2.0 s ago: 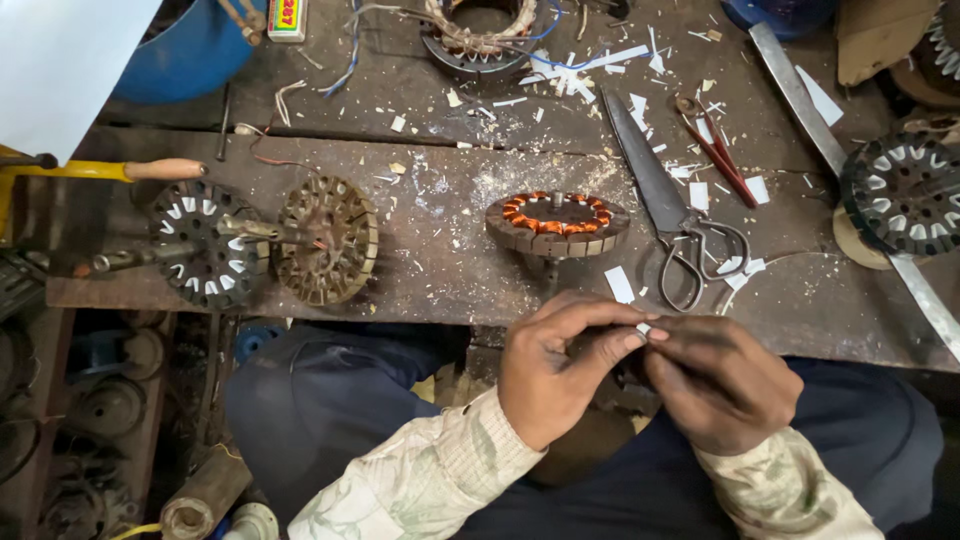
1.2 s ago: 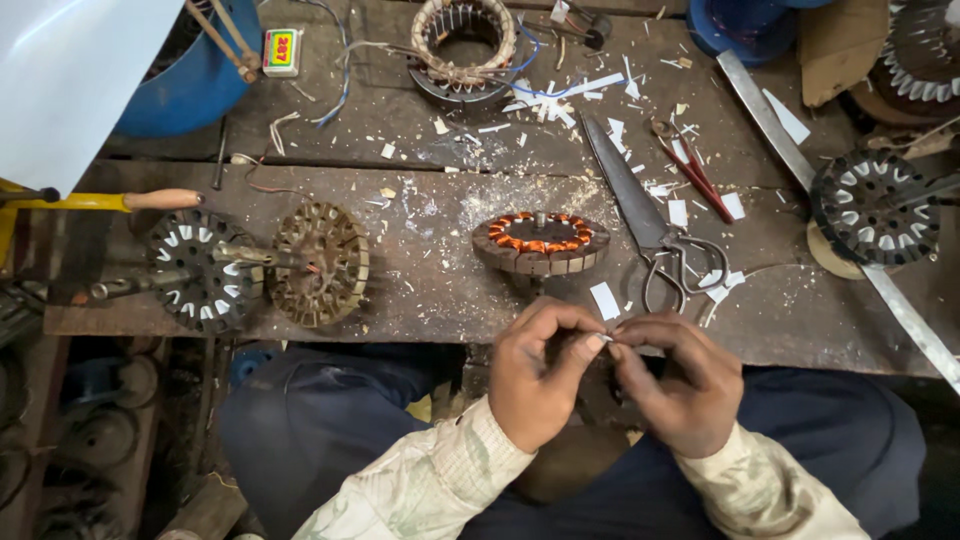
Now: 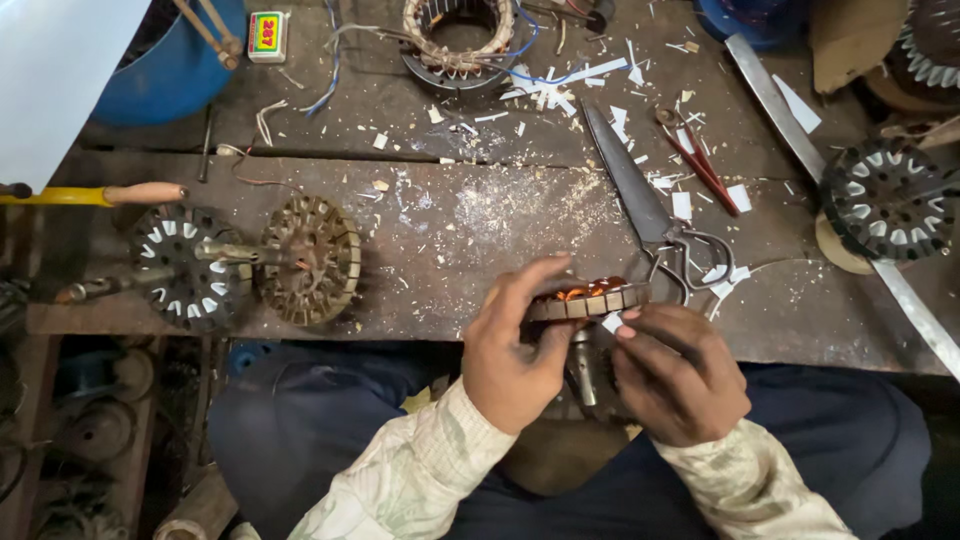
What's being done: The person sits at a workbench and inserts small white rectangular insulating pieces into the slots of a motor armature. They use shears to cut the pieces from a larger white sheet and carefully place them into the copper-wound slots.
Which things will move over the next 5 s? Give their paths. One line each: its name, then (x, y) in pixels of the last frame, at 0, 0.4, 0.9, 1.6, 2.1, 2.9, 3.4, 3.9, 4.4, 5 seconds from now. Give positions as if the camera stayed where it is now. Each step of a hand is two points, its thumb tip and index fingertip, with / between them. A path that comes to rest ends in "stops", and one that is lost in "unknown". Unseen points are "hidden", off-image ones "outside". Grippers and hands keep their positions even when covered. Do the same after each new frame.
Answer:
copper-wound motor armature: (579, 303) (584, 299) (587, 302) (589, 301) (597, 300) (608, 302) (603, 298) (608, 302) (604, 301) (612, 307)
left hand: (561, 321)/(561, 260) (562, 319)/(567, 270) (566, 320)/(574, 282) (569, 325)/(575, 282) (595, 329)/(602, 323) (601, 345)/(603, 337) (581, 336)/(595, 317) (614, 343)/(598, 274) (597, 318)/(594, 276) (601, 314)/(600, 285)
right hand: (614, 342)/(628, 328) (611, 336)/(616, 319) (615, 346)/(618, 324) (610, 345)/(614, 323) (620, 338)/(634, 318) (624, 342)/(630, 323) (637, 346)/(620, 312) (625, 320)/(632, 270) (616, 324)/(629, 275) (619, 320)/(629, 288)

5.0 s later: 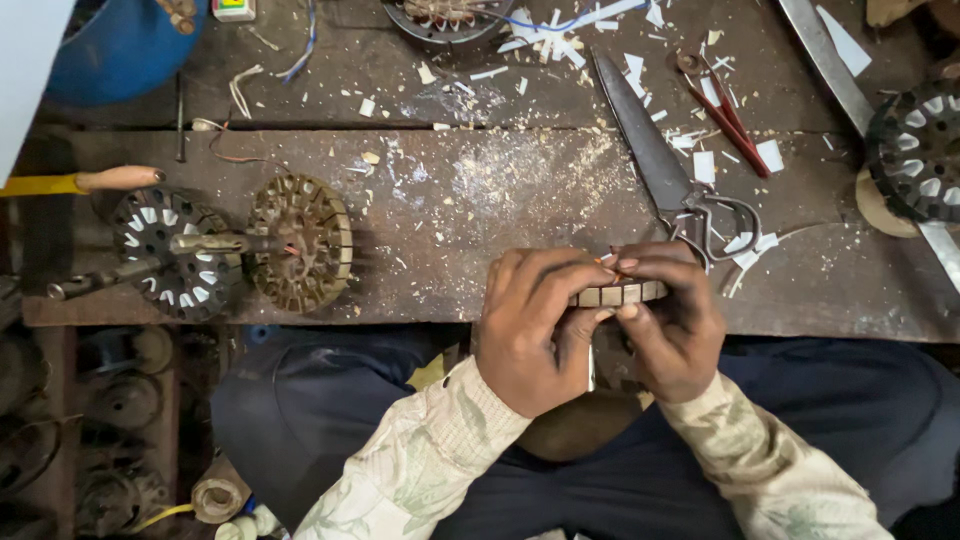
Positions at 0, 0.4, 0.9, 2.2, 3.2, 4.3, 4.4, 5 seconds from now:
copper-wound motor armature: (615, 293) (604, 313) (598, 325) (595, 282) (594, 267) (591, 266) (589, 258) (587, 257)
left hand: (601, 302)/(601, 271) (584, 344)/(597, 292) (567, 366)/(593, 310) (581, 304)/(594, 262) (586, 281)/(586, 220) (581, 292)/(605, 232) (578, 288)/(602, 229) (558, 263)/(579, 253)
right hand: (623, 303)/(635, 268) (607, 332)/(632, 279) (601, 355)/(629, 307) (608, 299)/(653, 249) (664, 291)/(686, 272) (622, 282)/(631, 272) (617, 276)/(624, 267) (600, 275)/(612, 262)

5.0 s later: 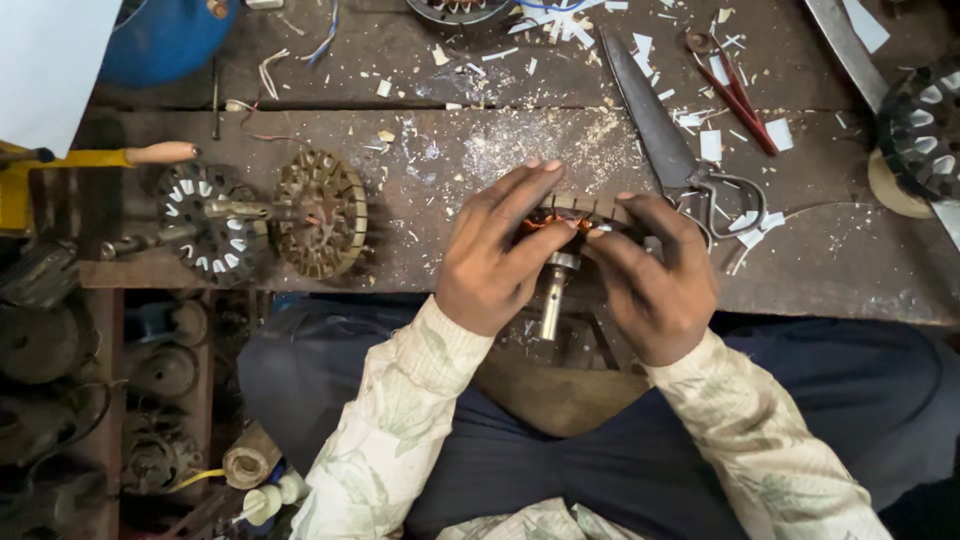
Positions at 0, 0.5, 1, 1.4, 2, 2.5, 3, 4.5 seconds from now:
copper-wound motor armature: (578, 225) (576, 215) (545, 209) (535, 183) (505, 166) (526, 200) (559, 191) (514, 193)
large metal shears: (678, 166) (678, 166) (678, 166) (678, 166) (678, 166) (678, 166) (678, 166) (651, 296)
white rectangular insulating piece: (623, 249) (623, 249) (623, 249) (616, 235) (621, 236) hidden hidden (631, 202)
left hand: (550, 232)/(566, 218) (536, 234)/(560, 217) (533, 215)/(494, 186) (523, 203)/(482, 162) (475, 184)/(428, 142) (517, 220)/(501, 186) (543, 222)/(554, 192) (610, 227)/(604, 199)
right hand: (594, 246)/(602, 230) (587, 245)/(590, 234) (650, 241)/(664, 211) (622, 256)/(621, 238) (623, 247)/(622, 213) (634, 250)/(625, 232) (661, 240)/(658, 220) (652, 413)/(628, 318)

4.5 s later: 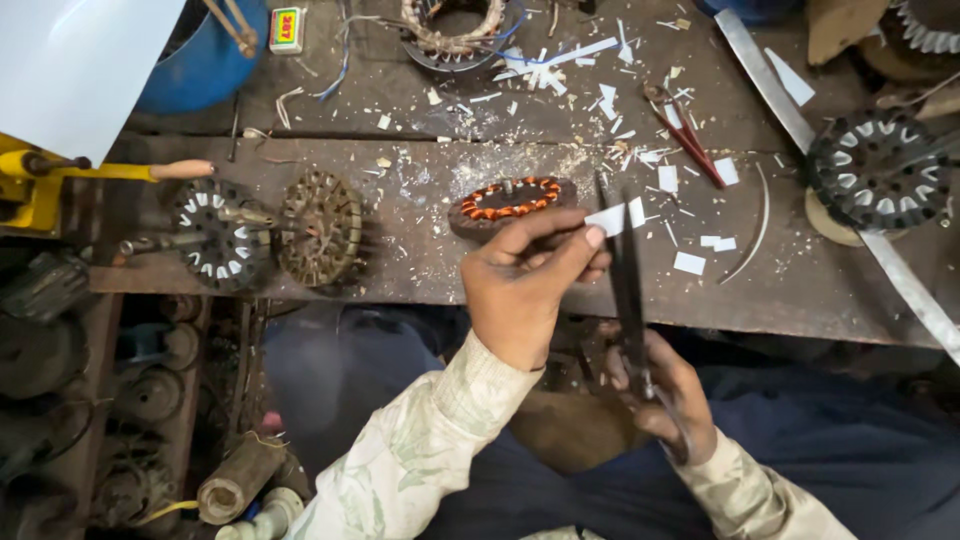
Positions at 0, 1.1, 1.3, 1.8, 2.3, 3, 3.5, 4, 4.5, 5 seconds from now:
large metal shears: (630, 307) (657, 300) (685, 245) (656, 222) stops
white rectangular insulating piece: (607, 220) (581, 232) (560, 220) (595, 261) (591, 305) (588, 315) (603, 307) (596, 303) (584, 309) (580, 293)
left hand: (586, 236)/(581, 213) (578, 245)/(567, 195) (559, 228)/(571, 207) (581, 273)/(579, 255) (591, 322)/(587, 308) (582, 315)/(578, 311) (593, 322)/(584, 285) (587, 314)/(589, 297) (579, 310)/(574, 302) (580, 303)/(574, 284)
right hand: (633, 415)/(610, 330) (627, 365)/(652, 302) (667, 290)/(726, 248) (650, 267)/(668, 233) (597, 313)/(612, 302) (603, 325)/(613, 311) (621, 303)/(629, 286) (605, 320)/(617, 302) (601, 320)/(610, 300) (593, 311)/(606, 289)

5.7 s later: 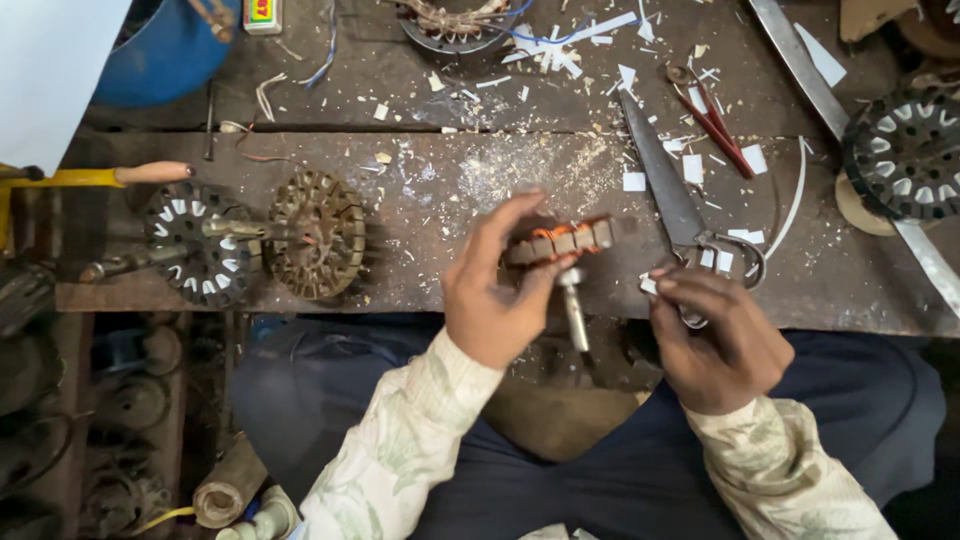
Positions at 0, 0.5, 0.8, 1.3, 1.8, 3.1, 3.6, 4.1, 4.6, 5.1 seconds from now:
copper-wound motor armature: (561, 245) (592, 276) (599, 275) (603, 276) (608, 281) (616, 280) (590, 251) (590, 266) (594, 271) (587, 286)
white rectangular insulating piece: (648, 283) (622, 293) (618, 295) (629, 299) (629, 299) hidden (590, 255) (596, 281) (597, 286) hidden
left hand: (541, 262)/(529, 196) (570, 296)/(570, 232) (575, 297)/(578, 248) (584, 306)/(595, 295) (609, 316)/(617, 308) (599, 317)/(610, 314) (576, 283)/(554, 228) (593, 293)/(570, 248) (593, 293)/(573, 258) (590, 317)/(584, 259)
right hand: (656, 287)/(672, 278) (625, 317)/(627, 302) (622, 315)/(625, 299) (635, 311)/(650, 299) (629, 317)/(642, 300) (654, 328)/(636, 294) (646, 273)/(671, 226) (609, 288)/(626, 239) (609, 287)/(628, 249) (607, 305)/(631, 257)

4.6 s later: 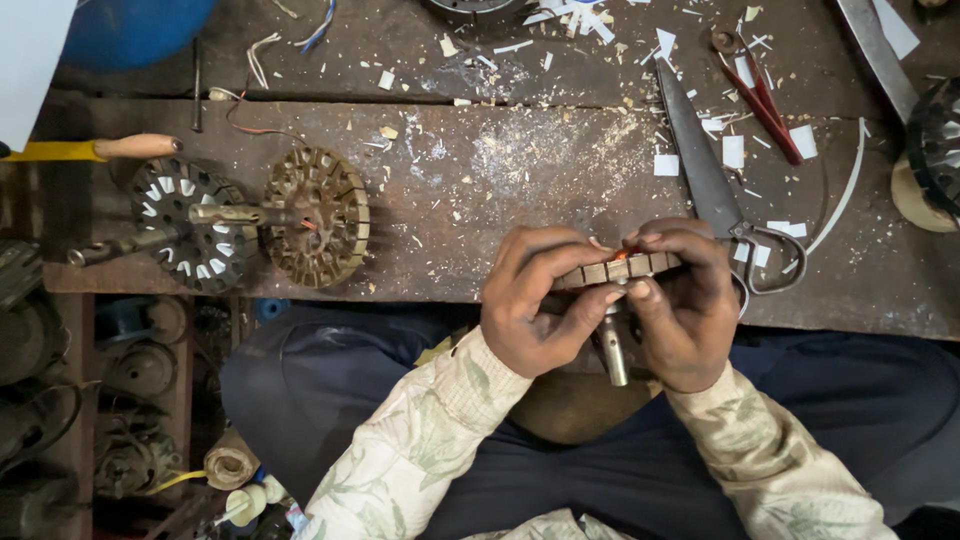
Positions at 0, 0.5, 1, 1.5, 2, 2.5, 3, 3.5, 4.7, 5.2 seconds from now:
copper-wound motor armature: (618, 268) (610, 285) (617, 332) (618, 282) (624, 261) (611, 237) (610, 256) (615, 260) (626, 269) (625, 269)
left hand: (614, 290)/(595, 253) (610, 317)/(608, 255) (623, 381)/(632, 324) (600, 307)/(622, 260) (614, 286)/(633, 236) (602, 250)/(600, 206) (600, 291)/(628, 221) (608, 288)/(636, 227) (612, 303)/(645, 226) (616, 300)/(645, 231)
right hand: (631, 282)/(655, 241) (629, 303)/(659, 251) (623, 362)/(670, 306) (642, 298)/(643, 306) (652, 269)/(663, 268) (720, 258)/(736, 245) (633, 282)/(660, 265) (634, 281)/(660, 266) (651, 287)/(668, 274) (645, 283)/(665, 267)

